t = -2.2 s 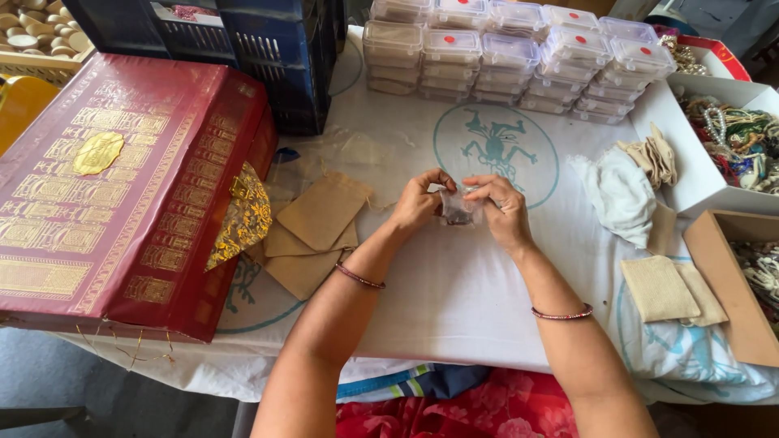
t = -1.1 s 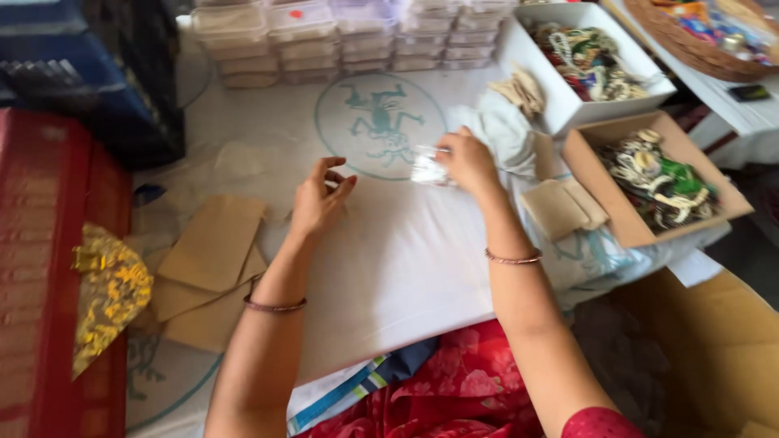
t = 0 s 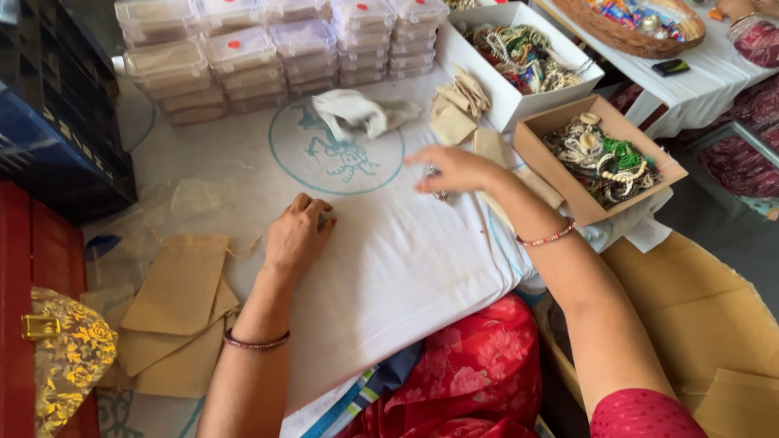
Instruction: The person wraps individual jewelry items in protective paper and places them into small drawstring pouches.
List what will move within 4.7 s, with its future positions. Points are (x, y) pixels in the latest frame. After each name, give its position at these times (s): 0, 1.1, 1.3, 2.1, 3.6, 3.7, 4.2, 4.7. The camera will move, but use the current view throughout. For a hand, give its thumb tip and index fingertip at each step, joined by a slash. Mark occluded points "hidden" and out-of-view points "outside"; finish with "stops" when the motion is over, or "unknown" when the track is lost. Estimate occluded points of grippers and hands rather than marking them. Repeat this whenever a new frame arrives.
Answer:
small clear plastic packet of beads: (438, 186) (438, 186) (438, 186) (438, 186) (438, 186) (438, 186) (441, 184) (360, 207)
beige drawstring pouch: (178, 285) (178, 285) (178, 285) (178, 285) (166, 246) (241, 170) (318, 186) (275, 190)
left hand: (331, 222)/(327, 211) (329, 217)/(326, 208) (330, 216)/(327, 210) (326, 224)/(323, 215) (233, 218)/(224, 200) (269, 199)/(273, 192) (313, 206)/(314, 194) (310, 208)/(313, 201)
right hand: (418, 182)/(408, 149) (640, 258)/(696, 198) (689, 228)/(701, 214) (454, 187)/(437, 170) (324, 204)/(317, 174) (359, 205)/(352, 181) (439, 177)/(447, 148) (368, 199)/(365, 170)

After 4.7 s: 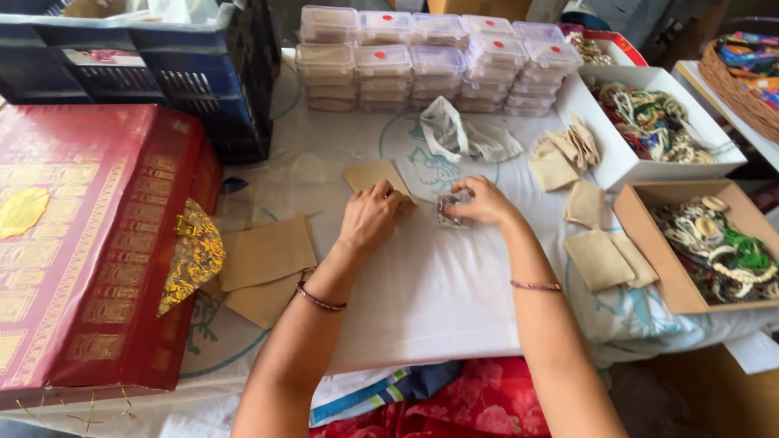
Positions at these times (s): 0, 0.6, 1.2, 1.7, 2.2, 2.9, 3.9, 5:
small clear plastic packet of beads: (453, 208) (456, 204) (413, 215) (421, 207) (410, 215) (415, 217) hidden hidden
beige drawstring pouch: (377, 181) (384, 183) (381, 183) (381, 180) (393, 170) (403, 180) (398, 180) (412, 180)
left hand: (398, 207)/(403, 202) (408, 208)/(411, 200) (407, 210)/(410, 192) (412, 209)/(421, 188) (413, 206)/(413, 198) (409, 218)/(404, 194) stops
right hand: (449, 216)/(454, 189) (453, 197)/(457, 186) (423, 206)/(426, 194) (425, 203)/(437, 185) (423, 205)/(424, 194) (428, 231)/(418, 194) (424, 190)/(419, 184) (417, 198)/(415, 192)

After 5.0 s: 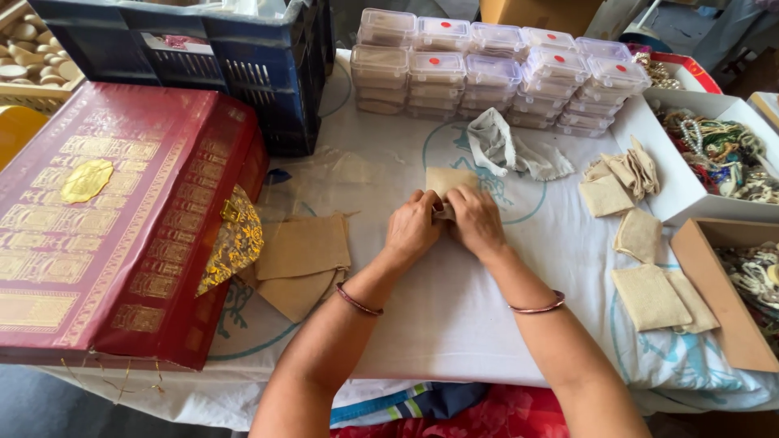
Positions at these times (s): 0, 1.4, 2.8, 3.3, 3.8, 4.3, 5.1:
beige drawstring pouch: (450, 187) (456, 196) (442, 204) (445, 219) (450, 228) (451, 236) (600, 230)
left hand: (438, 218)/(438, 206) (439, 193)/(435, 186) (443, 255)/(440, 230) (439, 226)/(436, 203) (442, 219)/(443, 210) (449, 220)/(442, 213) (454, 227)/(445, 217)
right hand: (452, 207)/(451, 200) (476, 190)/(479, 182) (451, 256)/(451, 238) (455, 233)/(447, 217) (455, 224)/(461, 201) (455, 232)/(462, 230) (587, 252)/(602, 225)

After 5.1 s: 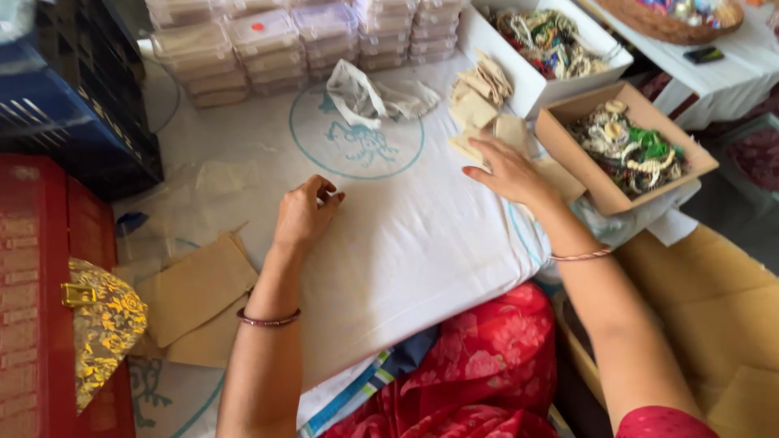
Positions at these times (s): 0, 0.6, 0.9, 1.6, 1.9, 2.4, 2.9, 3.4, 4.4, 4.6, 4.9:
beige drawstring pouch: (476, 146) (484, 161) stops
clear plastic container base: hidden hidden hidden hidden hidden hidden hidden (610, 256) (345, 225) (349, 221) (349, 211)
clear plastic container lid: hidden hidden hidden hidden hidden hidden hidden (611, 251) (494, 171) (537, 194) (537, 194)
left hand: (342, 196)/(330, 189) (342, 218)/(332, 216) (329, 218)/(321, 220) unknown
right hand: (468, 172)/(472, 142) (717, 279)/(720, 273) (643, 339)/(651, 330) (593, 331)/(594, 305) (579, 306)/(588, 282) (601, 301)/(617, 290) (603, 257)/(588, 258) (638, 243)/(615, 235) (480, 188)/(493, 159) (431, 174)/(436, 144) (359, 157)/(364, 120)

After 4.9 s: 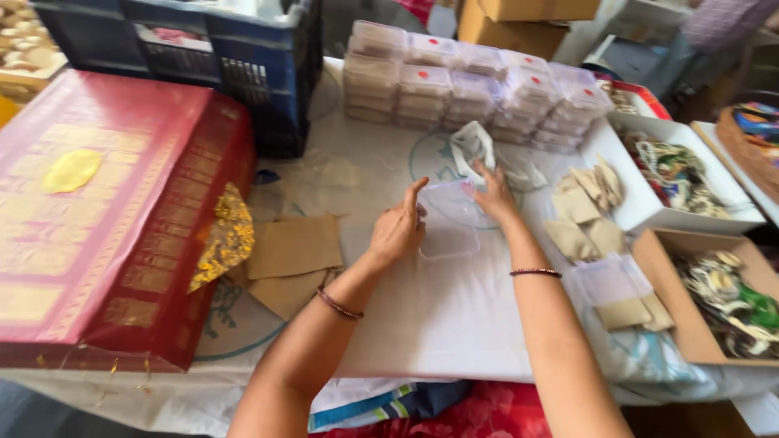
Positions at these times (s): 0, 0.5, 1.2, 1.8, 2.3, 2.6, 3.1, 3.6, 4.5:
white wiping cloth: (487, 156) (461, 191) (467, 176) (428, 203) (440, 196) (437, 191) (468, 229) (464, 202) (470, 205)
clear plastic container base: (448, 221) (445, 218) (445, 212) (424, 212) (420, 210) (424, 211) (437, 208) stops
left hand: (422, 230)/(422, 179) (445, 248)/(418, 182) (431, 237)/(431, 206) (423, 235)/(407, 162) (423, 234)/(411, 165) (423, 233)/(412, 165) (424, 235)/(412, 165) (429, 241)/(417, 168) (425, 239)/(418, 169)
right hand: (464, 187)/(480, 160) (478, 176)/(493, 170) (488, 178)/(488, 173) (443, 212)/(436, 212) (430, 209)/(428, 205) (430, 204)/(433, 199) (433, 214)/(441, 218) (454, 202)/(451, 196) (469, 196)/(463, 205)

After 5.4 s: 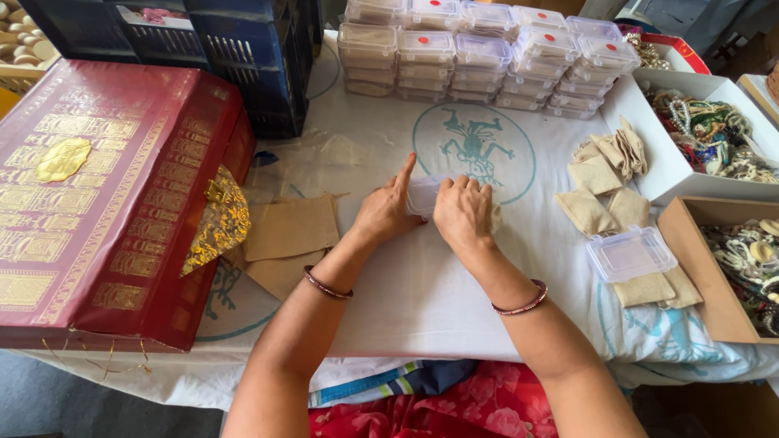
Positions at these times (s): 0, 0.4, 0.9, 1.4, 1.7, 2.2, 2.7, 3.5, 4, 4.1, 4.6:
white wiping cloth: (489, 214) (475, 195) (458, 169) (439, 191) (476, 180) (447, 175) (438, 183) (458, 158) (459, 170) (459, 171) (432, 200)
right hand: (449, 193)/(453, 194) (422, 209)/(427, 214) (439, 184)/(440, 177) (436, 196)/(435, 203) (474, 176)/(471, 181) (439, 184)/(435, 180) (427, 199)/(429, 188) (452, 177)/(445, 174) (446, 181)/(452, 185) (445, 183)/(452, 186) (444, 205)/(429, 208)

